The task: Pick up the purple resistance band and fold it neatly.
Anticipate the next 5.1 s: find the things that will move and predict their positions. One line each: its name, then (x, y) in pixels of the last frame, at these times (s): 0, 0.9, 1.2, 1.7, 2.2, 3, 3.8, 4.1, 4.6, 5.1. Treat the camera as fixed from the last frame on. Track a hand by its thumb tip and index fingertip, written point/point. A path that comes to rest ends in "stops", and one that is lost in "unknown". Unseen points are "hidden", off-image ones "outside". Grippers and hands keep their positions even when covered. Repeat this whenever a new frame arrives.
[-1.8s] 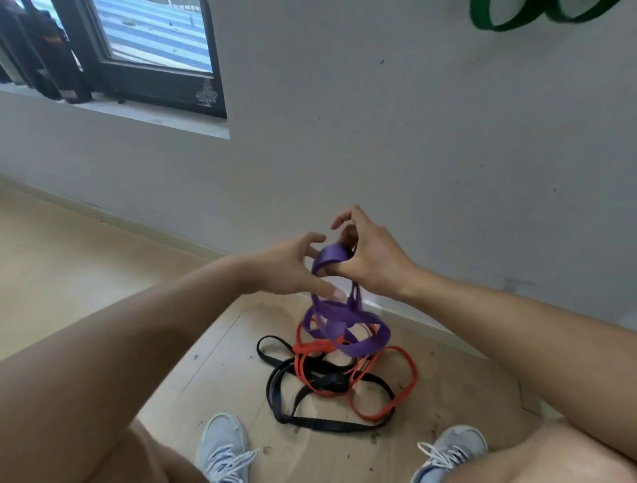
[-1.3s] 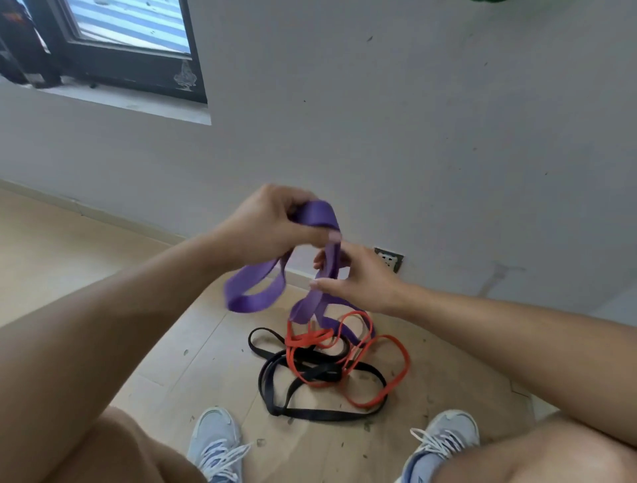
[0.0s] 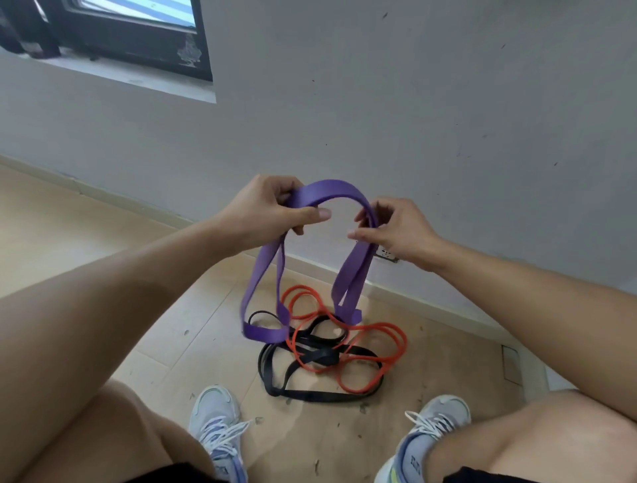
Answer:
purple resistance band: (323, 214) (334, 267) (326, 263) (330, 254) (340, 248) (317, 270) (313, 264) (310, 260) stops
left hand: (332, 216)/(315, 211) (336, 219)/(325, 200) (343, 213)/(326, 195) (329, 168)/(311, 162) (268, 208)/(258, 191) (325, 243)/(314, 235) (320, 254)/(301, 235) (312, 253)/(298, 232) (322, 250)/(307, 230) (315, 235)/(305, 217)
right hand: (349, 236)/(358, 225) (327, 263)/(328, 239) (317, 276)/(319, 252) (307, 285)/(308, 269) (328, 260)/(336, 245) (318, 282)/(320, 258) (322, 275)/(317, 250) (326, 259)/(310, 239) (319, 265)/(309, 245) (311, 270)/(308, 252)

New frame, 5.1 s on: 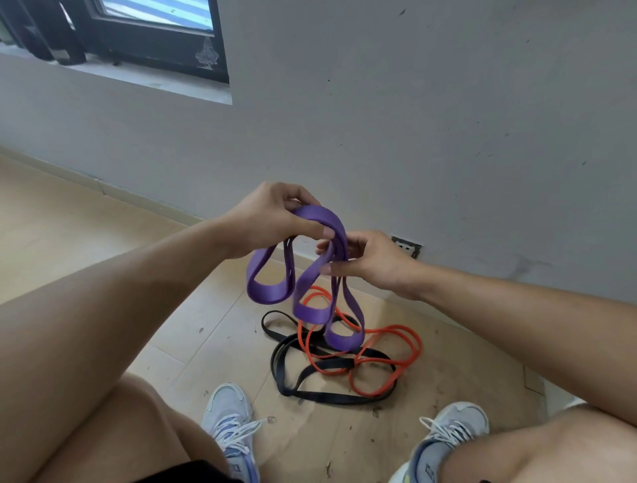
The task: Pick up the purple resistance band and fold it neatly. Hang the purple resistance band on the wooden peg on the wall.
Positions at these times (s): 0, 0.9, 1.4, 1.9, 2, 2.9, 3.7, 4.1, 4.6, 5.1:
purple resistance band: (323, 261) (355, 264) (345, 261) (353, 262) (357, 265) outside outside outside outside outside
left hand: (329, 236)/(319, 218) (337, 239)/(329, 219) (355, 220)/(352, 203) (353, 230)/(342, 211) (348, 225)/(346, 216) outside outside outside outside outside
right hand: (324, 271)/(321, 253) (348, 239)/(359, 217) (353, 234)/(373, 211) (364, 221)/(377, 202) (365, 223)/(380, 204) outside unknown

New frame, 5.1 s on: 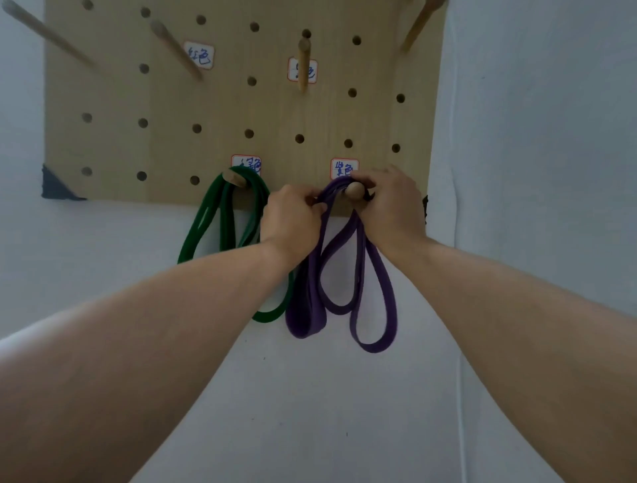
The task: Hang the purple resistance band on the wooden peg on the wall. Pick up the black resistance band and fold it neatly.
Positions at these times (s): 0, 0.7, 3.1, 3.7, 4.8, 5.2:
left hand: (319, 200)/(325, 194) (319, 197)/(335, 203) outside outside outside outside
right hand: (355, 191)/(347, 175) (358, 188)/(349, 203) outside outside outside outside

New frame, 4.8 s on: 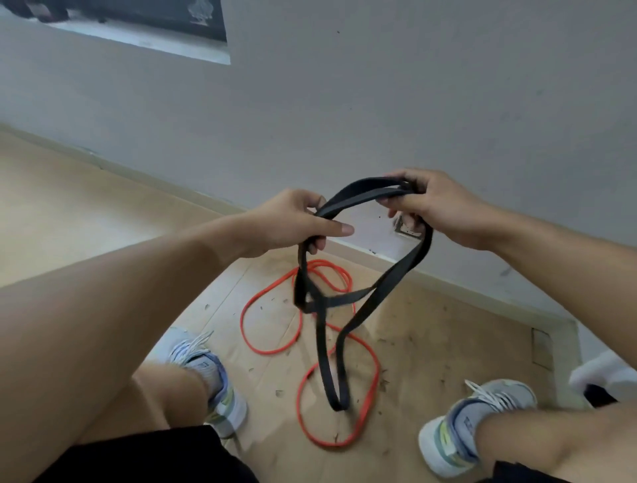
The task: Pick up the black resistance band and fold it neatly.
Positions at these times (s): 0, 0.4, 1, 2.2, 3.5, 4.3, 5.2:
black resistance band: (343, 259) (362, 260) (352, 297) (404, 266) (383, 284) (394, 274) (416, 270)
left hand: (351, 234)/(333, 228) (344, 248)/(332, 244) (342, 212)/(339, 212) (260, 195)/(245, 178) (332, 183)/(347, 175) (302, 176)/(317, 176) (245, 259)/(266, 243)
right hand: (379, 201)/(373, 188) (401, 163)/(379, 186) (452, 305)/(429, 274) (367, 249)/(372, 246) (369, 278)/(344, 254) (359, 241)/(366, 246) (374, 230)/(386, 231)

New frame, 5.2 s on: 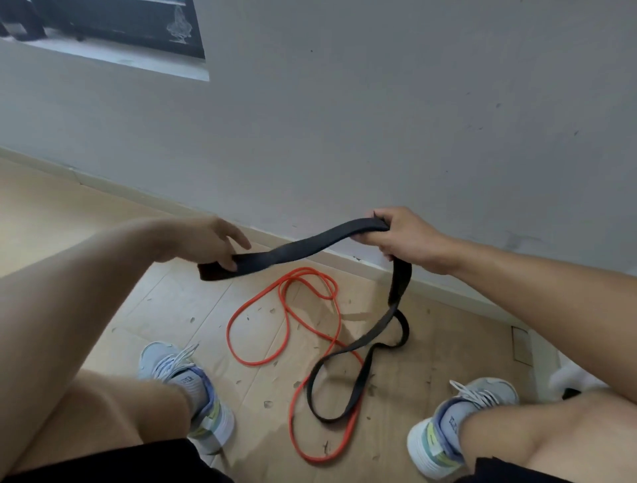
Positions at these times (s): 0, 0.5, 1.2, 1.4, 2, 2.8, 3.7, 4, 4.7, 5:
black resistance band: (393, 274) (336, 298) (330, 245) (331, 253) (330, 243) (305, 234) (283, 224) (284, 231) (286, 255) (318, 266)
left hand: (226, 269)/(248, 253) (342, 265)/(328, 260) (311, 258)/(294, 249) (335, 258)/(319, 243) (333, 186)/(317, 203) (275, 130)/(265, 152) (221, 165)/(212, 178) (227, 160)/(215, 175) (307, 159)/(285, 181) (313, 172)/(291, 190)
right hand: (352, 237)/(363, 237) (326, 263)/(341, 227) (342, 251)/(357, 256) (330, 252)/(339, 252) (336, 257)/(351, 260) (351, 304)/(349, 308) (426, 254)/(421, 255) (425, 297)/(427, 280) (311, 280)/(300, 232) (313, 272)/(312, 263)

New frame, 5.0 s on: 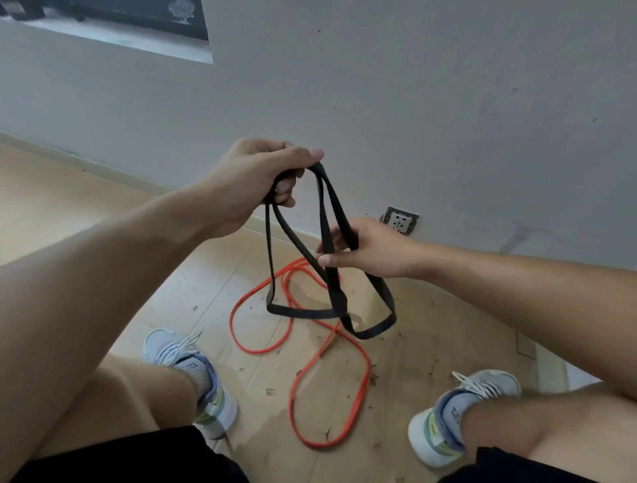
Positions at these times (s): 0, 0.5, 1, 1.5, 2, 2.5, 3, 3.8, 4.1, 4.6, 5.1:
black resistance band: (323, 254) (319, 232) (313, 218) (310, 268) (317, 263) (292, 244) (289, 239) (305, 268) (300, 270) (311, 248) (294, 265)
left hand: (320, 156)/(297, 174) (315, 167)/(298, 174) (244, 164)/(231, 162) (358, 229)/(337, 227) (341, 240)/(331, 233) (302, 218)/(302, 224) (306, 213)/(306, 220) (374, 156)/(331, 191) (362, 136)/(326, 178) (343, 177)/(329, 174) (348, 168)/(331, 170)
right hand: (318, 260)/(316, 251) (332, 261)/(348, 261) (384, 277)/(399, 276) (345, 236)/(353, 243) (344, 250)/(347, 254) (392, 272)/(399, 270) (399, 250)/(403, 238) (319, 275)/(311, 244) (304, 247)/(308, 228) (309, 238)/(311, 225) (302, 235)/(306, 229)

